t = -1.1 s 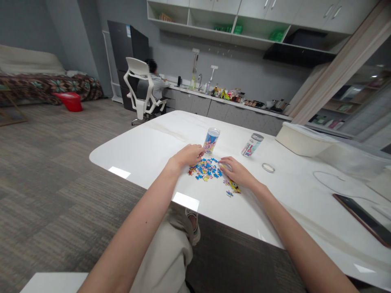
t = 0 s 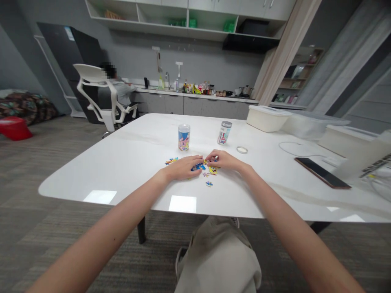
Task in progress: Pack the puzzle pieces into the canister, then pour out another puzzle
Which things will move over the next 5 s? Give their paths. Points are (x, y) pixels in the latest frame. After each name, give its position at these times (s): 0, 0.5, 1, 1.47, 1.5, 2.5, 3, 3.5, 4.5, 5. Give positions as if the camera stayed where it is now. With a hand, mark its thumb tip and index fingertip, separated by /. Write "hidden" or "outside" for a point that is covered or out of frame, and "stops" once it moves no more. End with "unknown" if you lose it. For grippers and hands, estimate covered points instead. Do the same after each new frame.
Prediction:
pile of colorful puzzle pieces: (200, 167) (196, 165) (192, 165) (198, 165) (198, 165) (197, 167) (192, 166) (191, 165) (196, 166) (198, 166)
left hand: (201, 171)/(204, 162) (196, 156)/(200, 156) (187, 147)/(187, 150) (197, 160)/(194, 161) (197, 160)/(195, 161) (196, 163)/(197, 164) (186, 158)/(189, 158) (175, 164)/(175, 161) (194, 162)/(191, 162) (197, 162)/(194, 165)
right hand: (207, 165)/(205, 162) (213, 161)/(209, 159) (215, 166)/(211, 162) (213, 167)/(209, 162) (213, 166)/(208, 161) (205, 164)/(204, 161) (209, 161)/(209, 160) (217, 175)/(214, 168) (205, 160)/(210, 158) (200, 157)/(207, 155)

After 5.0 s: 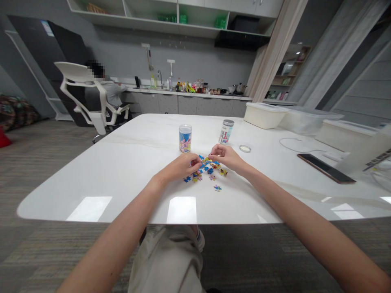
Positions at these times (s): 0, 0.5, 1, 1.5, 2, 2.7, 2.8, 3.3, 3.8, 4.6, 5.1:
left hand: (202, 165)/(199, 168) (203, 166)/(201, 167) (195, 165)/(191, 169) (193, 165)/(193, 167) (193, 166)/(193, 169) (193, 166)/(193, 168) (193, 166)/(193, 168) (193, 166)/(193, 168) (193, 166)/(194, 168) (203, 166)/(200, 167) (201, 164)/(197, 170)
right hand: (206, 160)/(212, 157) (203, 164)/(206, 160) (206, 181)/(206, 177) (209, 171)/(206, 173) (204, 175)/(204, 178) (213, 165)/(214, 165) (213, 165)/(214, 166) (214, 167)/(217, 165) (216, 161)/(214, 161) (208, 165)/(209, 164) (205, 165)/(206, 163)

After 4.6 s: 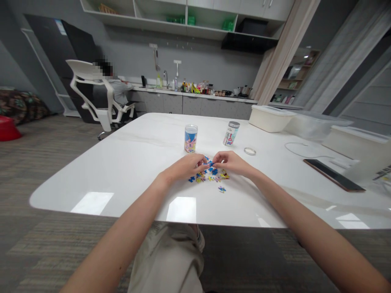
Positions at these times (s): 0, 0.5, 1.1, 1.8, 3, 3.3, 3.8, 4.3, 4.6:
left hand: (208, 167)/(205, 168) (206, 165)/(202, 170) (202, 162)/(199, 168) (199, 166)/(197, 168) (207, 168)/(202, 168) (206, 168)/(201, 168) (210, 171)/(205, 170) (204, 174)/(203, 175) (198, 162)/(198, 164)
right hand: (213, 166)/(214, 165) (210, 166)/(211, 165) (211, 164)/(212, 163) (224, 177)/(221, 171) (224, 179)/(223, 174) (224, 181)/(225, 177) (212, 169)/(210, 168) (214, 166)/(211, 166) (217, 163)/(214, 163)

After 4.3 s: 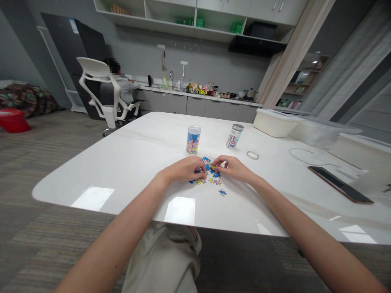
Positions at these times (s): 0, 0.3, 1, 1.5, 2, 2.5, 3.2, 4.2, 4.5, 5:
blue cartoon puzzle canister: (193, 139) (193, 139) (193, 139) (193, 139) (193, 139) (193, 139) (193, 139) (193, 139) (193, 139) (197, 147)
pile of colorful puzzle pieces: (210, 173) (204, 171) (200, 171) (204, 173) stops
red puzzle piece: hidden hidden hidden hidden hidden hidden (188, 163) (186, 160) (187, 160) (184, 146)
left hand: (205, 176)/(204, 176) (200, 163)/(199, 165) (183, 179)/(187, 164) (190, 177)/(197, 171) (197, 176)/(203, 171) (190, 163)/(194, 162) (188, 164)/(189, 165) (186, 164)/(188, 164) (187, 164)/(189, 163) (186, 148)/(188, 149)
right hand: (215, 168)/(212, 167) (219, 164)/(216, 164) (207, 174)/(203, 162) (219, 192)/(205, 166) (214, 171)/(206, 165) (217, 167)/(211, 162) (212, 169)/(207, 169) (216, 166)/(215, 153) (202, 156)/(209, 141) (194, 156)/(195, 144)

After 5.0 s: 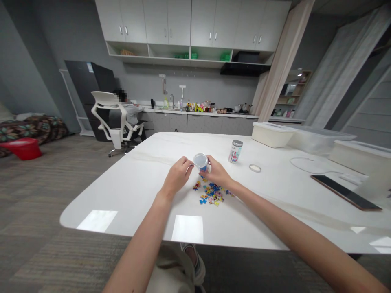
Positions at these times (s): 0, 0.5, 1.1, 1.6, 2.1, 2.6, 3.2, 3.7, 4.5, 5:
blue cartoon puzzle canister: (203, 164) (210, 170) (218, 158) (215, 160) (213, 163) (208, 171) (219, 161) (214, 161) (208, 166) (216, 160)
red puzzle piece: (191, 165) (204, 170) hidden hidden hidden hidden hidden hidden hidden hidden
red puzzle piece: (197, 186) (197, 186) (197, 186) (200, 186) (198, 171) (201, 170) hidden hidden hidden hidden
yellow puzzle piece: hidden hidden hidden hidden (200, 184) (200, 184) (200, 184) (200, 183) (198, 166) hidden
left hand: (193, 167)/(195, 168) (204, 171)/(204, 171) (199, 173)/(199, 175) (197, 187)/(197, 185) (197, 174)/(197, 171) (199, 171)/(202, 167) (195, 176)/(197, 172) (201, 183)/(199, 182) (197, 166)/(196, 166) (204, 183)/(204, 183)
right hand: (201, 173)/(201, 162) (213, 174)/(206, 163) (213, 163)/(216, 158) (213, 170)/(215, 157) (212, 173)/(212, 159) (212, 178)/(206, 164) (213, 165)/(217, 161) (211, 170)/(214, 160) (209, 175)/(208, 160) (213, 161)/(217, 158)

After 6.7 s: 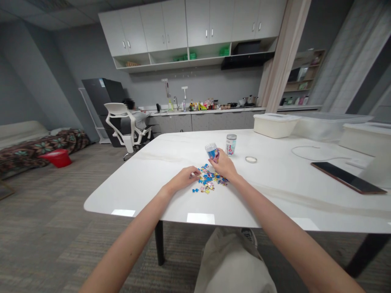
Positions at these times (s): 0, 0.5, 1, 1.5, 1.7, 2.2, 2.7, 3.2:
blue cartoon puzzle canister: (213, 153) (209, 155) (202, 164) (215, 153) (214, 153) (204, 159) (207, 156) (213, 152)
left hand: (199, 177)/(200, 176) (194, 165)/(195, 165) (194, 162)/(192, 160) (193, 177)/(195, 176) (196, 177)/(196, 177) (192, 159)/(194, 160) (192, 166)/(197, 163) (189, 178)/(191, 178)
right hand: (210, 159)/(215, 149) (209, 163)/(210, 151) (205, 170)/(200, 158) (211, 156)/(216, 148) (211, 157)/(216, 148) (206, 167)/(204, 154) (208, 163)/(208, 151) (211, 159)/(215, 149)

